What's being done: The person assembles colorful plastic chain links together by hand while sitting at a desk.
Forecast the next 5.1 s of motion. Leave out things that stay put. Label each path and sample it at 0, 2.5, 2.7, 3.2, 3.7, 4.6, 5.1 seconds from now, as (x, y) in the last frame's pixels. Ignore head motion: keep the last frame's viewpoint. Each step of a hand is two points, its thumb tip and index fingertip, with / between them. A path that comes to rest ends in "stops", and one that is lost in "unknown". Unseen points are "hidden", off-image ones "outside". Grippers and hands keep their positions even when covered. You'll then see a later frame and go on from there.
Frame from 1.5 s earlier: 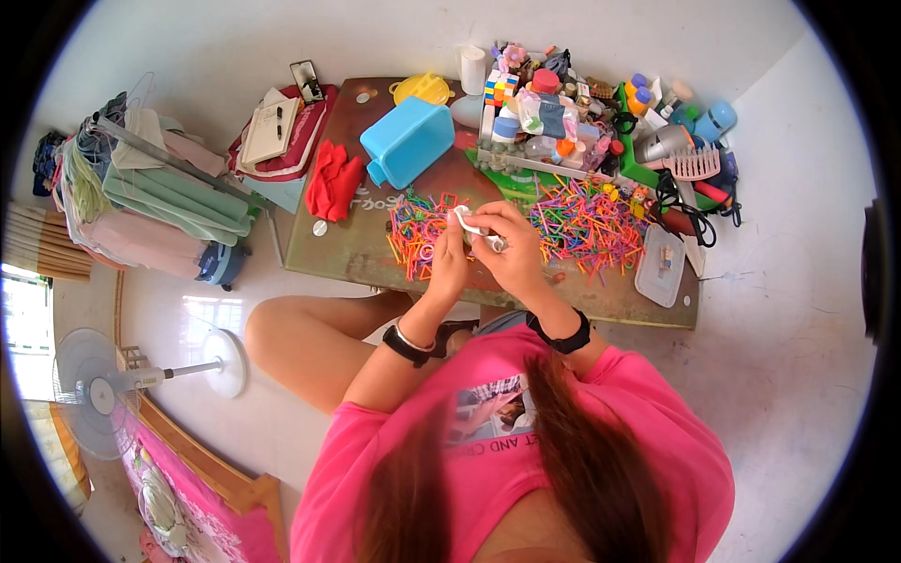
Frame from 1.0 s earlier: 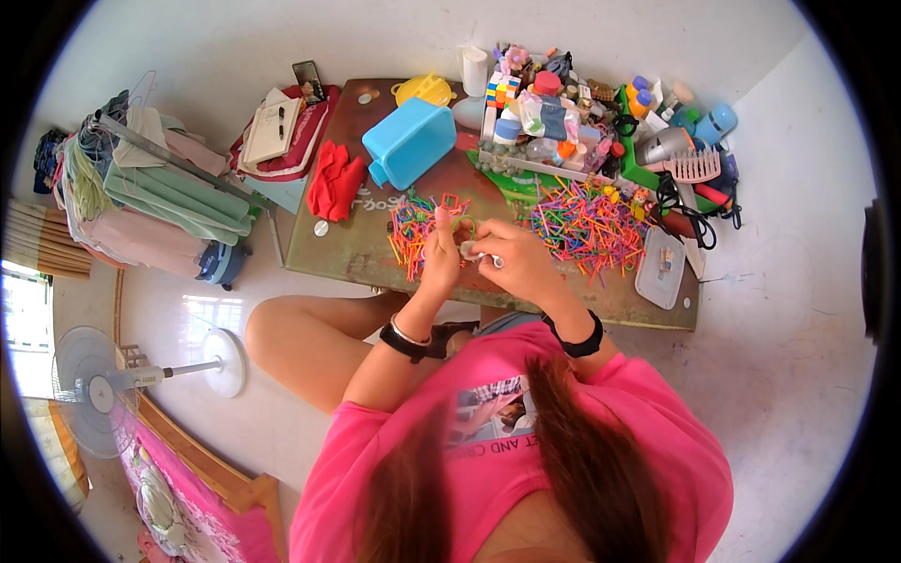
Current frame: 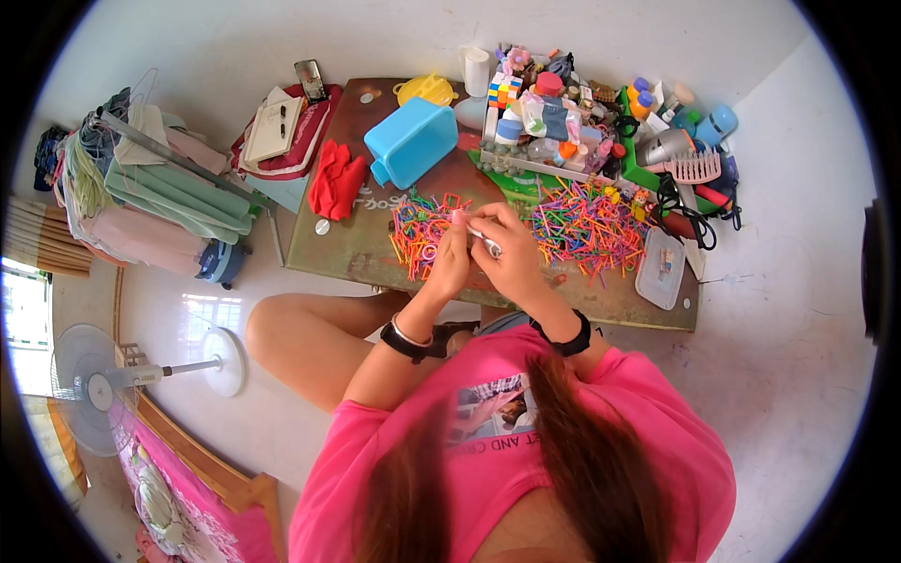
crumpled white wipe: (486, 242) (483, 234) (463, 248) (454, 236) (466, 236) (452, 276) (445, 248)
green plastic ring link: hidden (467, 250) (460, 237) (456, 242) (453, 246) (447, 240) (444, 240)
left hand: (454, 213)/(489, 232) (459, 212)/(488, 208) (446, 209)/(477, 196) (430, 206)/(482, 196) (433, 204)/(479, 203) (418, 205)/(461, 208) (431, 208)/(479, 196)
right hand: (480, 237)/(471, 218) (475, 242)/(475, 234) (470, 255)/(466, 238) (463, 250)/(456, 235) (477, 255)/(463, 239) (457, 283)/(451, 263) (457, 261)/(446, 241)

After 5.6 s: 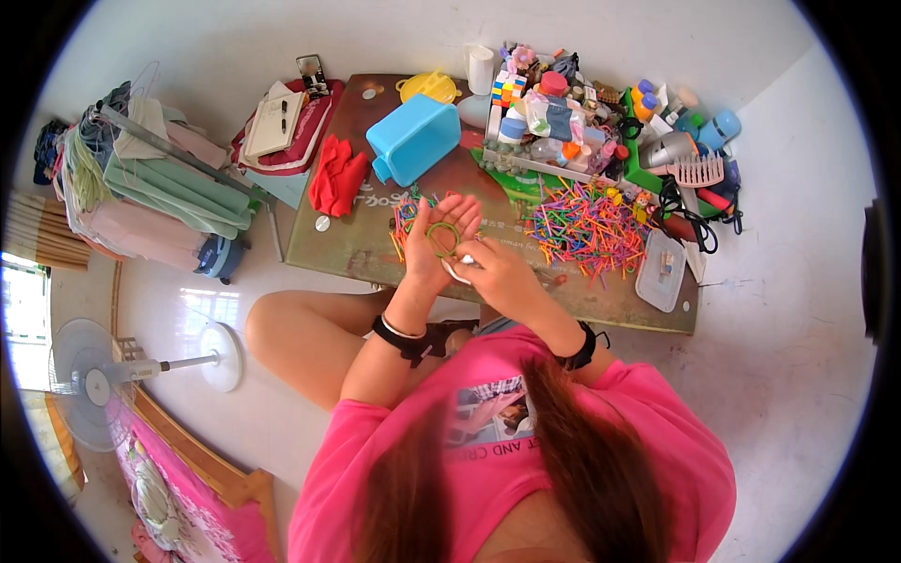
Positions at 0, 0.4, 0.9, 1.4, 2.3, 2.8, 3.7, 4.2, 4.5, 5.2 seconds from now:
crumpled white wipe: (456, 269) (457, 223) (455, 256) (444, 260) (453, 224) (453, 252) (478, 246) (453, 237) (446, 261) (463, 237)
left hand: (421, 199)/(462, 194) (440, 202)/(477, 191) (413, 199)/(456, 184) (423, 206)/(465, 194) (428, 200)/(468, 191) (417, 198)/(455, 193) (440, 204)/(475, 198) (435, 210)/(464, 190) (422, 202)/(457, 184) (438, 207)/(466, 190)
right hand: (471, 273)/(458, 263) (467, 241)/(456, 222) (467, 263)/(456, 242) (460, 271)/(441, 253) (471, 243)/(456, 216) (462, 274)/(448, 252) (471, 244)/(464, 246) (459, 252)/(454, 236) (459, 269)/(448, 256) (469, 251)/(465, 238)

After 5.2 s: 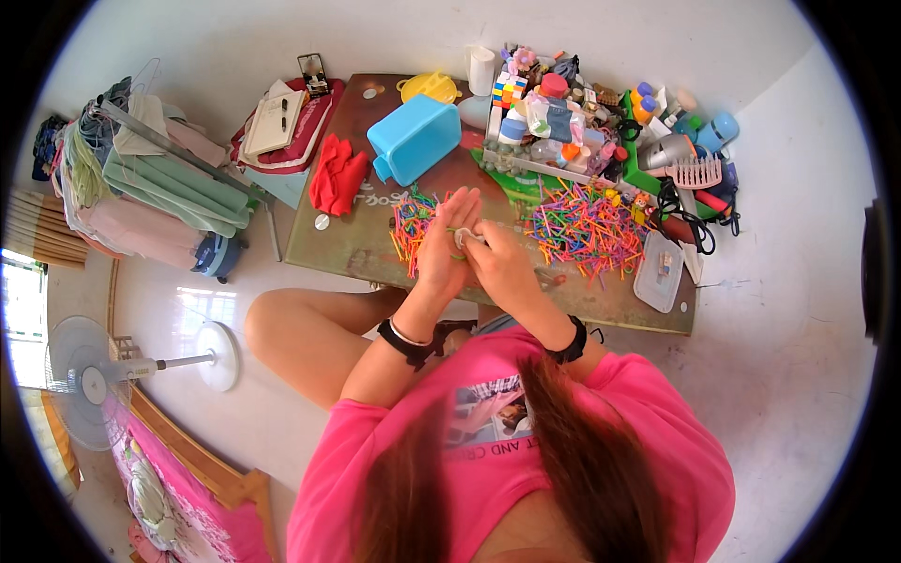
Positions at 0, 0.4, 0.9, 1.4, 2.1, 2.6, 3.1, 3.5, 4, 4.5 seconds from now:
crumpled white wipe: (463, 236) (456, 239) (452, 249) (483, 211) (485, 259) (486, 289) (501, 217) (498, 227) (498, 219) (491, 223)
green plastic ring link: (455, 242) (452, 248) (451, 243) hidden hidden hidden (492, 224) (502, 226) (496, 229) hidden
left hand: (438, 206)/(466, 190) (427, 203)/(474, 189) (432, 206)/(477, 196) (448, 205)/(482, 192) (472, 221)/(485, 203) (492, 243)/(502, 227) (487, 233)/(485, 226) (496, 236)/(497, 232) (491, 234)/(489, 234) (490, 233)/(491, 239)
right hand: (468, 250)/(465, 237) (465, 248)/(460, 232) (458, 265)/(448, 254) (470, 241)/(465, 229) (466, 246)/(465, 245) (468, 250)/(457, 252) (502, 222)/(506, 217) (493, 228)/(486, 231) (497, 232)/(498, 228) (498, 232)/(501, 224)

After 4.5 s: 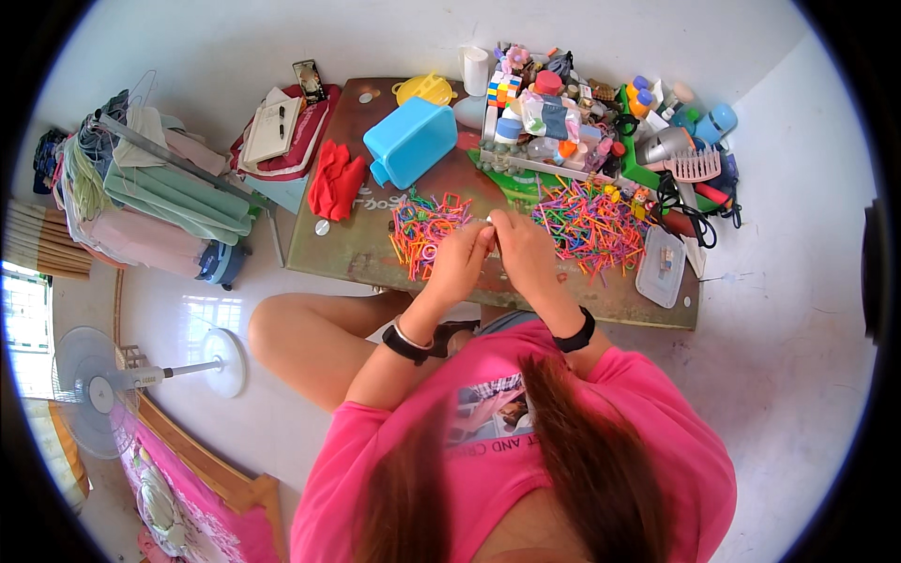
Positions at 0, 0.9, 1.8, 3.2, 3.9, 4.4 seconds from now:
crumpled white wipe: (490, 224) (480, 231) hidden (498, 228) (497, 255) (495, 225)

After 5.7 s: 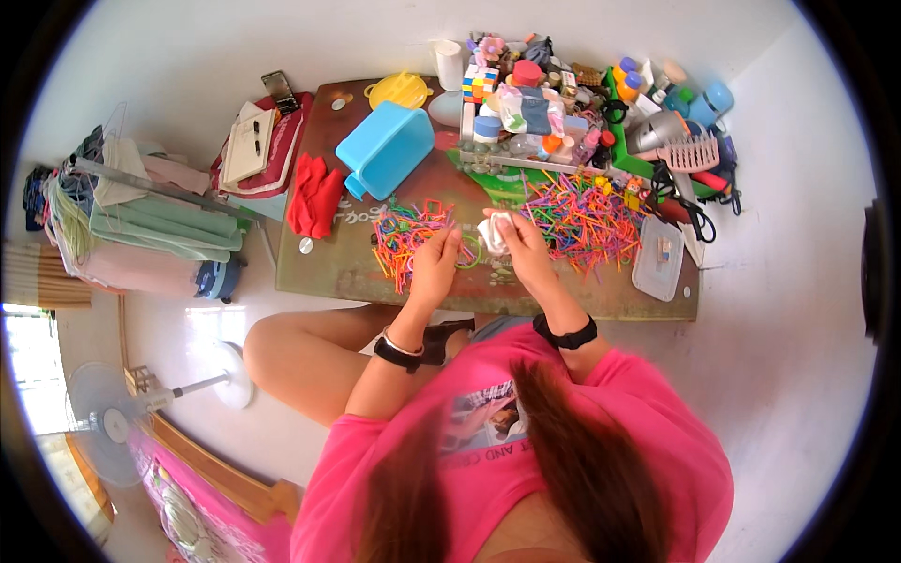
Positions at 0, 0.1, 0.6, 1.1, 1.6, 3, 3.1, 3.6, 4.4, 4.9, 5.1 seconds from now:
crumpled white wipe: (494, 234) (485, 241) (518, 240) (567, 216) (505, 233) (468, 215) (463, 224) (472, 227) (477, 215) (473, 217) (510, 199)
green plastic ring link: (469, 252) (468, 246) (501, 236) hidden hidden hidden hidden hidden hidden hidden hidden
small orange-red plastic stick: hidden hidden hidden hidden hidden (447, 216) (447, 220) (454, 223) (465, 232) (460, 220) (458, 216)
left hand: (457, 233)/(458, 251) (461, 237)/(461, 252) (474, 235)/(477, 236) (444, 212)/(440, 210) (443, 209)/(440, 207) (445, 229)/(442, 216) (441, 225)/(444, 215) (451, 231)/(451, 221) (458, 234)/(452, 232) (465, 233)/(459, 234) (458, 227)/(457, 229)
right hand: (492, 227)/(479, 223) (482, 238)/(475, 228) (502, 240)/(507, 245) (553, 219)/(558, 210) (508, 235)/(499, 220) (458, 214)/(457, 212) (457, 221)/(459, 219) (462, 227)/(456, 206) (474, 213)/(468, 206) (477, 206)/(473, 196) (509, 187)/(502, 176)

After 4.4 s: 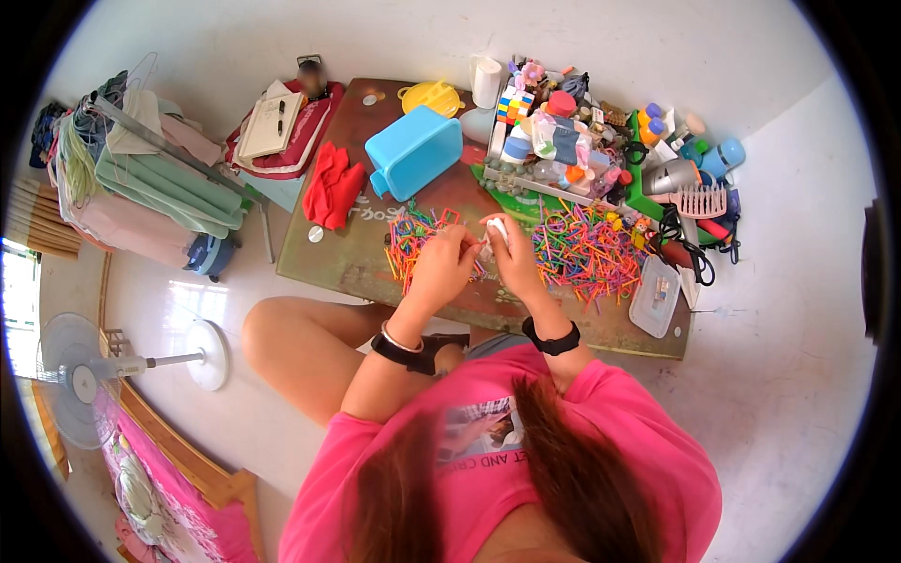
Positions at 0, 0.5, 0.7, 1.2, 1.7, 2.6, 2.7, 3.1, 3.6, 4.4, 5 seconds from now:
crumpled white wipe: (496, 231) (491, 232) (528, 220) (501, 233) (487, 253) (497, 272) (498, 272) (493, 268) (489, 256) (511, 254) (569, 241)
left hand: (474, 246)/(469, 244) (480, 247)/(473, 246) (476, 239)/(474, 241) (472, 241)/(474, 231) (475, 248)/(482, 237) (476, 253)/(478, 251) (476, 255)/(477, 251) (471, 261)/(468, 253) (477, 254)/(472, 249) (472, 242)/(471, 242) (411, 213)/(406, 214)
right hand: (493, 228)/(488, 221) (498, 222)/(494, 212) (531, 209)/(523, 197) (494, 230)/(491, 232) (484, 252)/(480, 249) (486, 259)/(475, 270) (487, 257)/(473, 267) (483, 257)/(471, 256) (490, 256)/(481, 229) (496, 244)/(491, 242) (559, 241)/(559, 232)

